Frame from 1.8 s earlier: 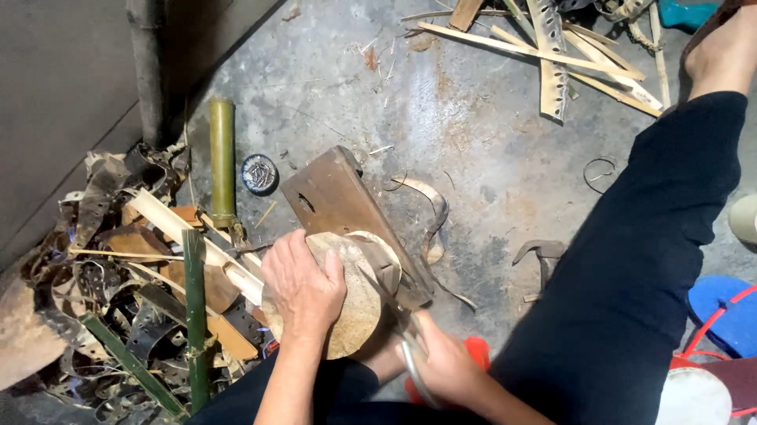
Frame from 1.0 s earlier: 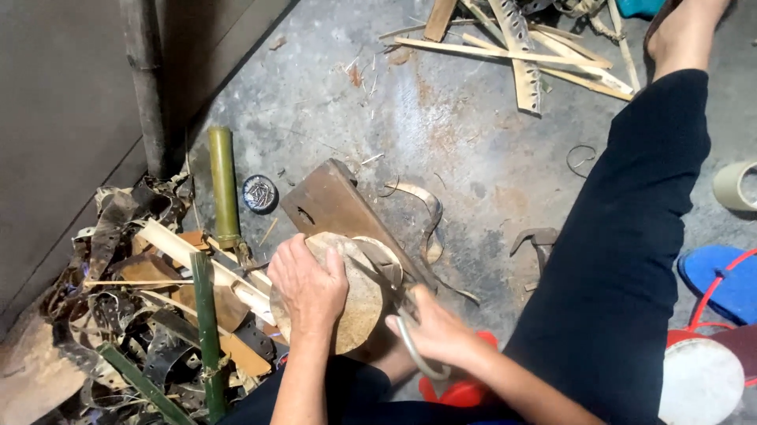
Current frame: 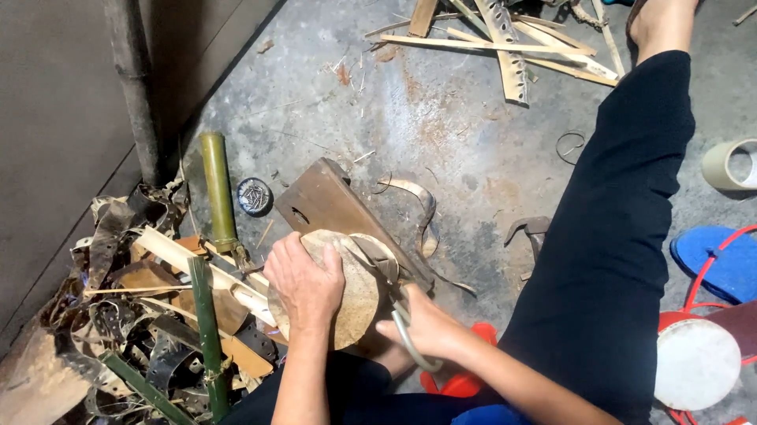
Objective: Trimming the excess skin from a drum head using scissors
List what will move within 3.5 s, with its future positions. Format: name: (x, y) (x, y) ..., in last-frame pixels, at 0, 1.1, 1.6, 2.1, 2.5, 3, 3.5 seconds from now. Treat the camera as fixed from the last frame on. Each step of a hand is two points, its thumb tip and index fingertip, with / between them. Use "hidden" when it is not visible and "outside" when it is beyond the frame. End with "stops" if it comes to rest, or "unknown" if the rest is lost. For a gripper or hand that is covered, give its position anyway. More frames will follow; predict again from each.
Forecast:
large metal scissors: (395, 297) (401, 296) (403, 286) (399, 280) (405, 285) (402, 292) (402, 275)
left hand: (326, 246)/(300, 238) (332, 246)/(304, 241) (339, 248)/(302, 235) (338, 248)/(301, 233) (339, 249)/(302, 235) (350, 268)/(305, 243) (337, 259)/(290, 237)
right hand: (378, 329)/(400, 303) (405, 311)/(406, 320) (388, 304)/(406, 296) (382, 303)/(405, 290) (406, 284)/(411, 303) (405, 329)/(406, 289) (413, 316)/(407, 288)

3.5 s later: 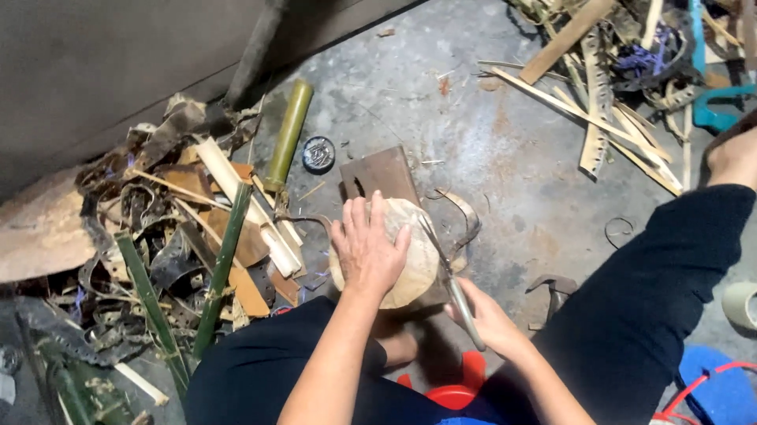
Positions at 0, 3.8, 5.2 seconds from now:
large metal scissors: (447, 272) (453, 217) (454, 272)
left hand: (408, 231)/(376, 194) (407, 231)/(384, 214) (418, 231)/(385, 199)
right hand: (446, 310)/(446, 285) (417, 262)/(407, 258) (439, 280)/(441, 285)

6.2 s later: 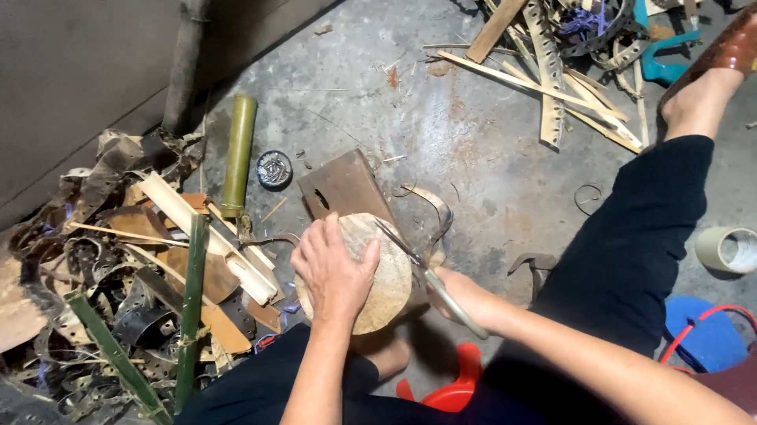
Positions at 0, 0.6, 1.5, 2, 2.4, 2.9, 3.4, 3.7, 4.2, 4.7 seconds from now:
large metal scissors: (425, 270) (423, 270) (421, 270) (421, 266) (425, 264) (424, 267) (431, 267) (434, 280) (423, 281) (431, 289)
right hand: (425, 293)/(430, 288) (414, 300)/(429, 283) (415, 289)/(427, 284) (414, 290)/(426, 289) (414, 267)/(428, 273) (421, 284)/(429, 287) (425, 299)/(447, 274) (421, 299)/(433, 299) (418, 301)/(432, 306) (427, 310)/(435, 300)

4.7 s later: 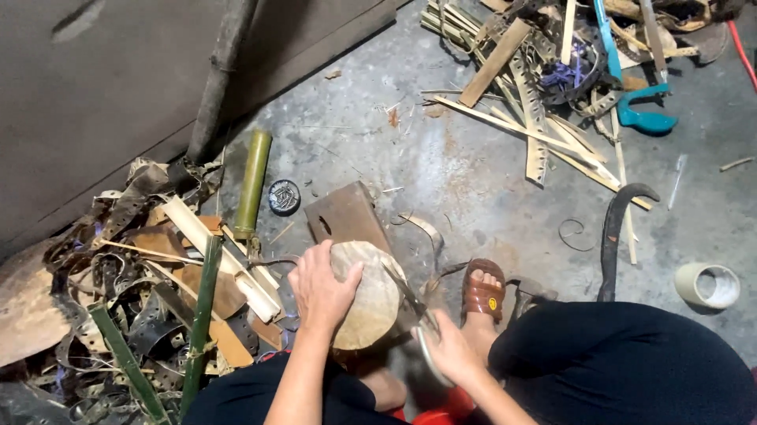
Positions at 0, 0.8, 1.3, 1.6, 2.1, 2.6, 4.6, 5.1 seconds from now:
large metal scissors: (420, 312) (418, 298) (422, 293) (419, 293) (420, 295) (410, 281) hidden hidden
right hand: (415, 331)/(424, 322) (418, 327)/(420, 301) (426, 296)/(432, 309) (420, 332)/(418, 313) (418, 320)/(424, 309) (398, 301)/(420, 290) unknown

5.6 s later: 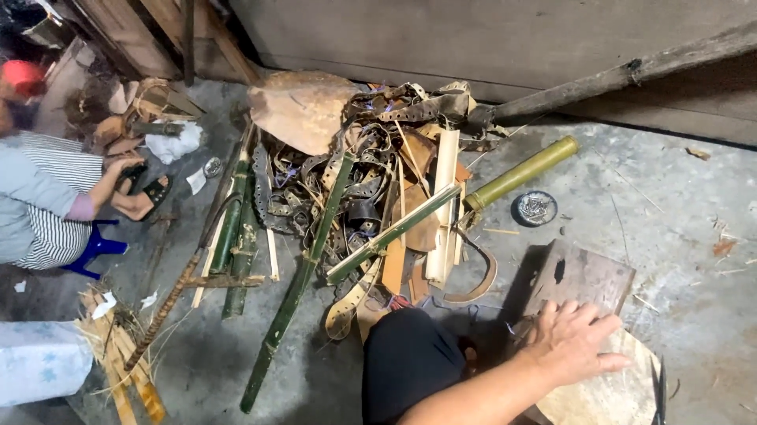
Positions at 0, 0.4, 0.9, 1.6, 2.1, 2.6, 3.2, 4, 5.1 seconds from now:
large metal scissors: (659, 396) outside (629, 424) outside outside (665, 421) (633, 416) (645, 407) (638, 408)
round hide drum head: (594, 378) (578, 369) (580, 371) (589, 375) stops
left hand: (630, 364)/(616, 329) (609, 355)/(602, 317) (612, 357)/(604, 318) (620, 359)/(614, 318) (623, 360)/(614, 319) (617, 357)/(610, 316) (622, 359)/(612, 317) stops
right hand: (541, 415)/(540, 381) outside/(616, 410) outside outside outside outside outside (626, 420)/outside (623, 424)/outside

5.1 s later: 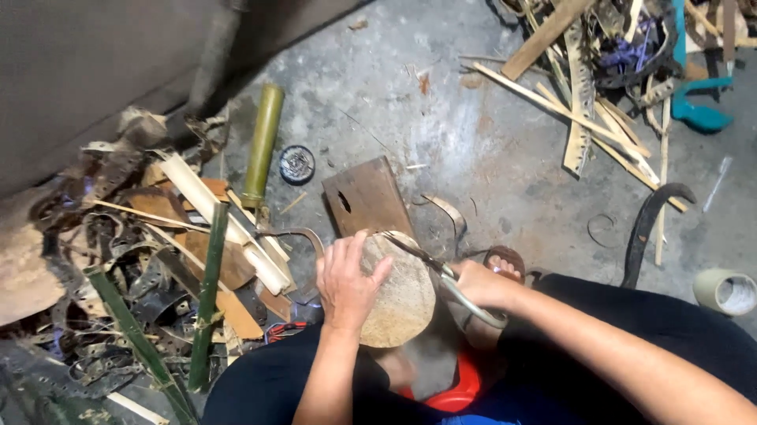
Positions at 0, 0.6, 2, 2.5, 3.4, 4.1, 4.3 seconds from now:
large metal scissors: (438, 267) (440, 271) (439, 262) (434, 256) (434, 251) (431, 245) (429, 242)
left hand: (393, 258)/(365, 231) (390, 262)/(346, 252) stops
right hand: (434, 292)/(444, 291) (446, 299)/(444, 283) (436, 285)/(447, 281) (433, 280)/(442, 277) (431, 271)/(442, 269) (439, 263)/(439, 259) (435, 264)/(435, 251)

